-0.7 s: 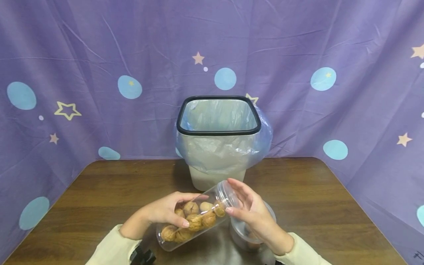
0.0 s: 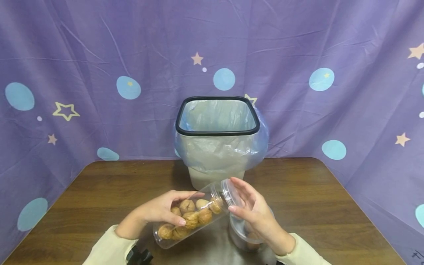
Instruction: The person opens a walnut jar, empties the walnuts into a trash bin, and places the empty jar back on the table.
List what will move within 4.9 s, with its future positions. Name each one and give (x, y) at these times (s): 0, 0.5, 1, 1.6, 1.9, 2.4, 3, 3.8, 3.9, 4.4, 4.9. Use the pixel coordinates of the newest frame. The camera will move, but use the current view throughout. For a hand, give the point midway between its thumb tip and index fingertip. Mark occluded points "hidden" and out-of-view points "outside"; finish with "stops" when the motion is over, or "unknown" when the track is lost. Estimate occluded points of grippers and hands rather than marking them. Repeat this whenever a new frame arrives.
tall clear plastic jar: (190, 216) (183, 212) (179, 206) (174, 203) (171, 199) (170, 193) (167, 184) (165, 171) (164, 170) (160, 163) (156, 156)
small round clear plastic lid: (231, 195) (229, 198) (227, 199) (224, 203) (219, 207) (207, 224) (204, 233) (198, 237) (197, 237) (196, 235) (195, 233)
bunch of brown walnuts: (189, 216) (182, 213) (178, 208) (172, 204) (169, 201) (169, 195) (165, 187) (163, 174) (162, 173) (159, 166) (154, 159)
left hand: (189, 208) (182, 204) (177, 199) (171, 195) (168, 192) (166, 186) (162, 179) (158, 166) (157, 166) (153, 158) (149, 151)
right hand: (226, 194) (226, 197) (223, 197) (220, 200) (213, 205) (200, 221) (196, 230) (191, 234) (190, 234) (188, 232) (186, 230)

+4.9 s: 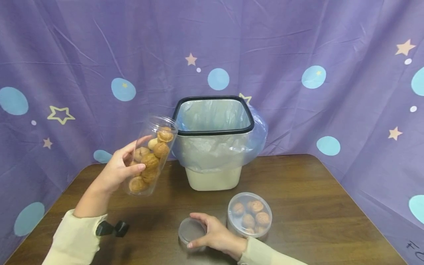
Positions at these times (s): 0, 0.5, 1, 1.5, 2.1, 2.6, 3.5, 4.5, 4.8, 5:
tall clear plastic jar: (152, 157) (148, 152) (147, 147) (148, 139) (156, 125) (155, 121) (157, 119) (158, 114) stops
bunch of brown walnuts: (150, 160) (147, 155) (145, 150) (148, 142) (154, 127) (154, 123) (156, 121) (156, 115) stops
left hand: (144, 152) (140, 147) (138, 143) (141, 134) (149, 120) (148, 115) (151, 114) (153, 109) stops
right hand: (184, 229) (183, 231) (183, 231) (185, 232) (185, 230) (183, 221) (212, 166) (248, 116) (247, 114) (245, 111)

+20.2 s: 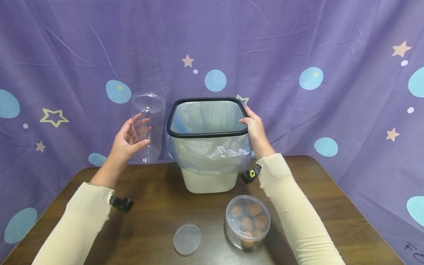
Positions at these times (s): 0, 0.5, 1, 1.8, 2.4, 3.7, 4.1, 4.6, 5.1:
tall clear plastic jar: (147, 128) (150, 145) (153, 156) (161, 172) (160, 176) stops
left hand: (141, 127) (144, 146) (147, 158) (154, 171) (154, 176) (137, 167) (136, 164) (132, 165) (141, 169)

